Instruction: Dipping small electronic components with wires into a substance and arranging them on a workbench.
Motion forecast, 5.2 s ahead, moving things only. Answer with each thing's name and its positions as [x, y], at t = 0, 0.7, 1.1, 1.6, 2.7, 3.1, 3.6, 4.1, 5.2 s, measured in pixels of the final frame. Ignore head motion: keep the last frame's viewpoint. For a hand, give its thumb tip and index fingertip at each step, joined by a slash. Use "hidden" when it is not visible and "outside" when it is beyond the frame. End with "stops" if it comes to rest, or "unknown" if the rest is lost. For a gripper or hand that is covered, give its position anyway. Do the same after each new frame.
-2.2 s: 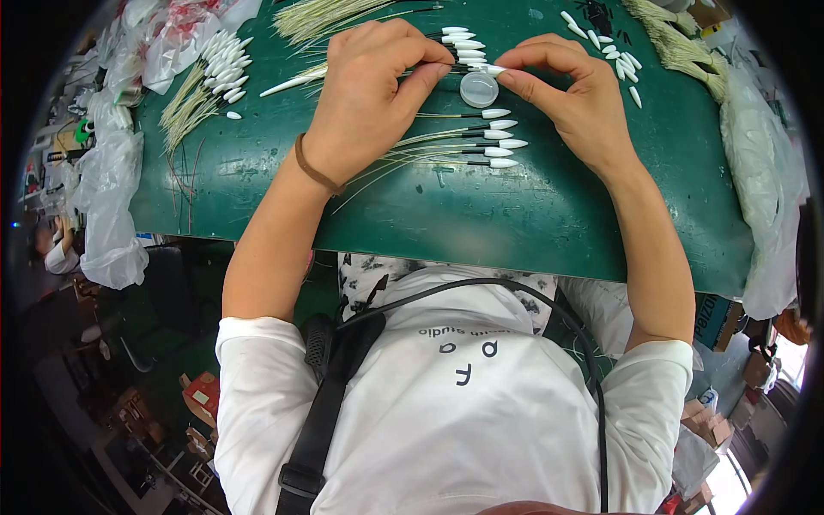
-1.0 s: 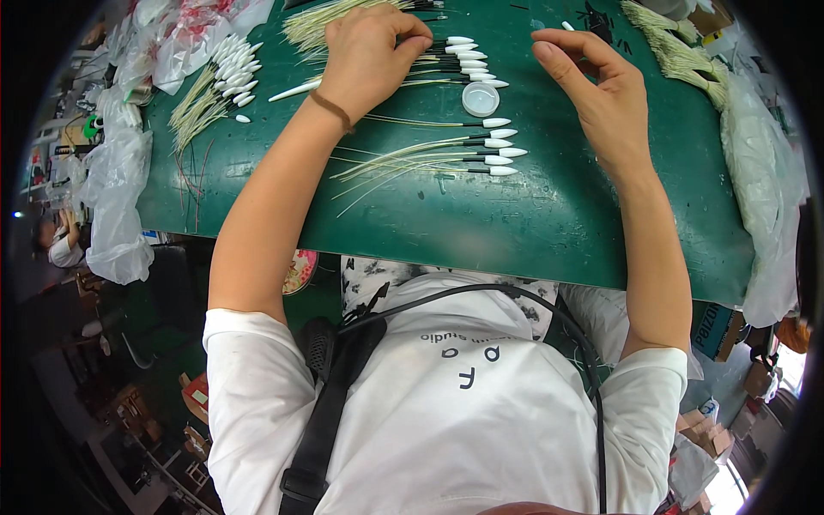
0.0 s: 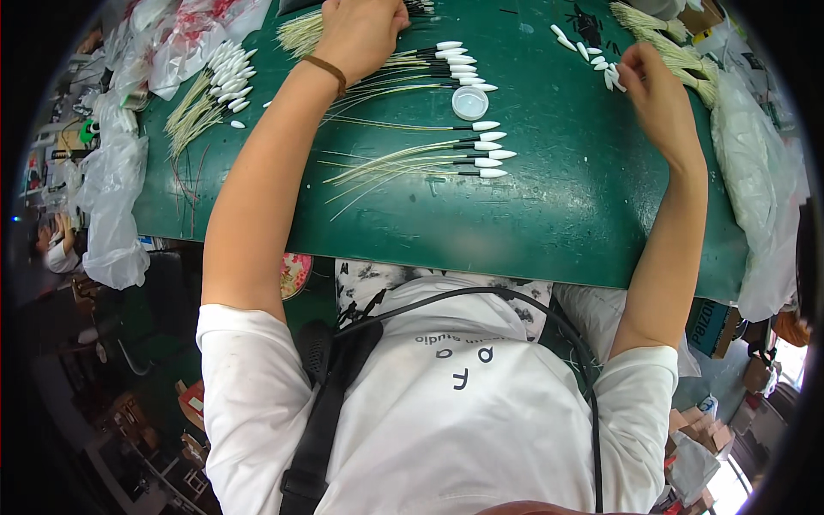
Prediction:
thin wire with black tip: hidden hidden [453, 87] [452, 77] [433, 57] hidden hidden hidden hidden
white tapered cap: [621, 85] [572, 76] [530, 73] [487, 81] [453, 52] hidden hidden hidden hidden
left hand: [396, 13]/[395, 10] [436, 106]/[457, 96] [431, 88]/[438, 85] [434, 80]/[433, 74] [427, 73]/[425, 65] [385, 30]/[385, 21] [397, 7]/[393, 6] [400, 10]/[394, 7] [433, 98]/[453, 87]
right hand: [619, 70]/[625, 70] [555, 60]/[554, 49] [524, 77]/[524, 64] [496, 89]/[494, 78] [576, 41]/[572, 27] [575, 48]/[573, 37] [582, 50]/[585, 41] [577, 53]/[582, 45] [569, 48]/[574, 40]

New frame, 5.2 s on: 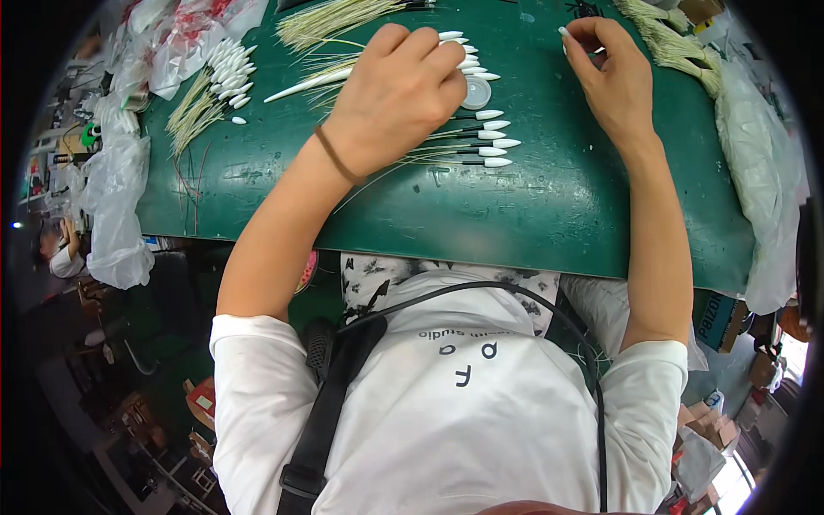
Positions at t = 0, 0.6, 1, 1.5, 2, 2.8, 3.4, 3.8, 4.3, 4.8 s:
thin wire with black tip: hidden [446, 76] [454, 76] [465, 78] [439, 39] [427, 42] hidden hidden hidden hidden
white tapered cap: [563, 31] [499, 70] [486, 76] [481, 79] [461, 36] [451, 35] stops
white tapered cap: hidden hidden hidden hidden hidden [564, 44] [571, 33] [571, 33] [501, 71] [486, 74]
left hand: [432, 89]/[452, 78] [426, 76]/[429, 69] [432, 78]/[436, 71] [447, 82]/[446, 79] [422, 43]/[415, 36] [397, 10]/[390, 7] [436, 77]/[446, 69] [432, 95]/[455, 82] [435, 76]/[437, 70] [450, 80]/[451, 75]
right hand: [566, 37]/[571, 29] [506, 78]/[507, 64] [492, 84]/[493, 72] [489, 87]/[489, 75] [548, 37]/[547, 20] [570, 48]/[571, 41] [566, 38]/[569, 32] [564, 37]/[569, 30] [503, 76]/[504, 68] [489, 80]/[490, 74]

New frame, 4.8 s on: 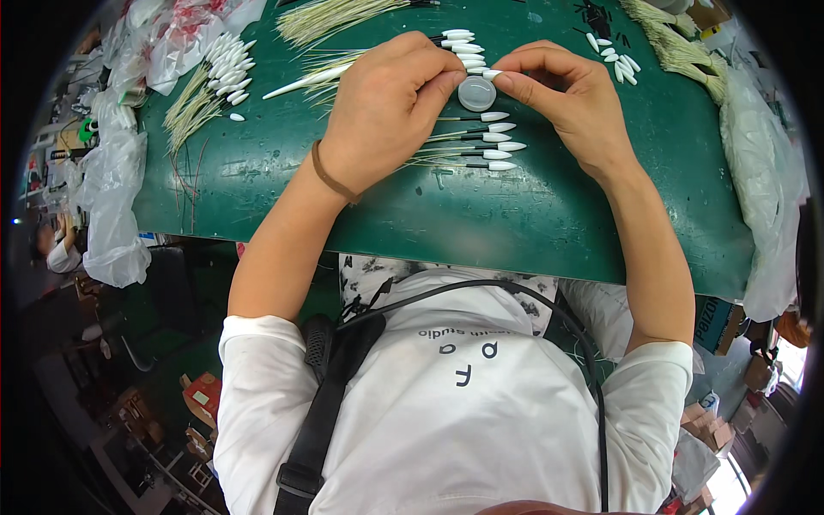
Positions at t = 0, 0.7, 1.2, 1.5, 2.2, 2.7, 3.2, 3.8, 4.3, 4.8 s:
thin wire with black tip: [472, 75] [440, 39] [431, 34] hidden hidden hidden hidden hidden hidden hidden
white tapered cap: [492, 75] [464, 37] [455, 33] [455, 33] hidden hidden hidden hidden hidden hidden
thin wire with black tip: hidden hidden hidden hidden [459, 64] [459, 69] [459, 73] [472, 73] [465, 62] [427, 28]
white tapered cap: [592, 41] [592, 41] [592, 41] [587, 43] [590, 28] [574, 29] [503, 71] [491, 73] [493, 60] [448, 23]
left hand: [455, 80]/[457, 75] [426, 43]/[423, 36] [401, 29]/[399, 21] [382, 5]/outside [434, 59]/[445, 49] [434, 91]/[456, 79] [439, 72]/[438, 65] [455, 78]/[453, 71] [444, 64]/[442, 57] [411, 27]/[405, 21]
right hand: [495, 82]/[497, 75] [521, 51]/[520, 29] [598, 42]/[602, 37] [591, 44]/[591, 36] [588, 34]/[590, 26] [573, 38]/[574, 26] [505, 82]/[504, 69] [497, 87]/[493, 75] [499, 71]/[496, 35] [548, 39]/[547, 23]

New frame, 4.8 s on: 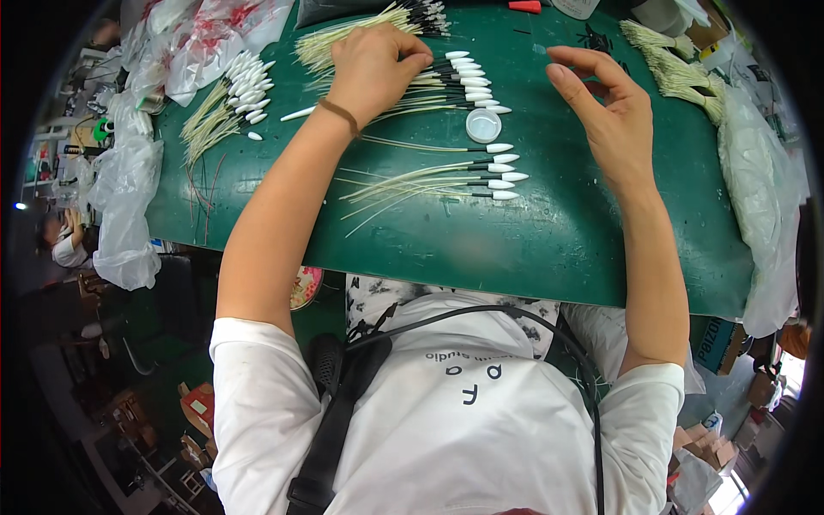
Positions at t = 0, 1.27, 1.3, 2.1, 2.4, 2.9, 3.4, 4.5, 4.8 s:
thin wire with black tip: hidden hidden hidden hidden [462, 94] [466, 95] [477, 102] [434, 51] [435, 58]
white tapered cap: hidden [615, 102] [614, 99] [595, 63] [575, 63] [507, 99] [497, 105] [456, 46] [454, 55]
left hand: [422, 57]/[416, 50] outside outside [449, 132]/[466, 118] [436, 101]/[447, 95] [444, 100]/[445, 93] [452, 104]/[458, 98] [421, 56]/[421, 48] [418, 58]/[417, 51]
right hand: [550, 72]/[549, 55] [617, 100]/[626, 101] [619, 99]/[626, 99] [596, 67]/[594, 52] [580, 70]/[583, 63] [515, 106]/[514, 100] [504, 114]/[504, 107] [547, 67]/[550, 48] [553, 71]/[551, 55]

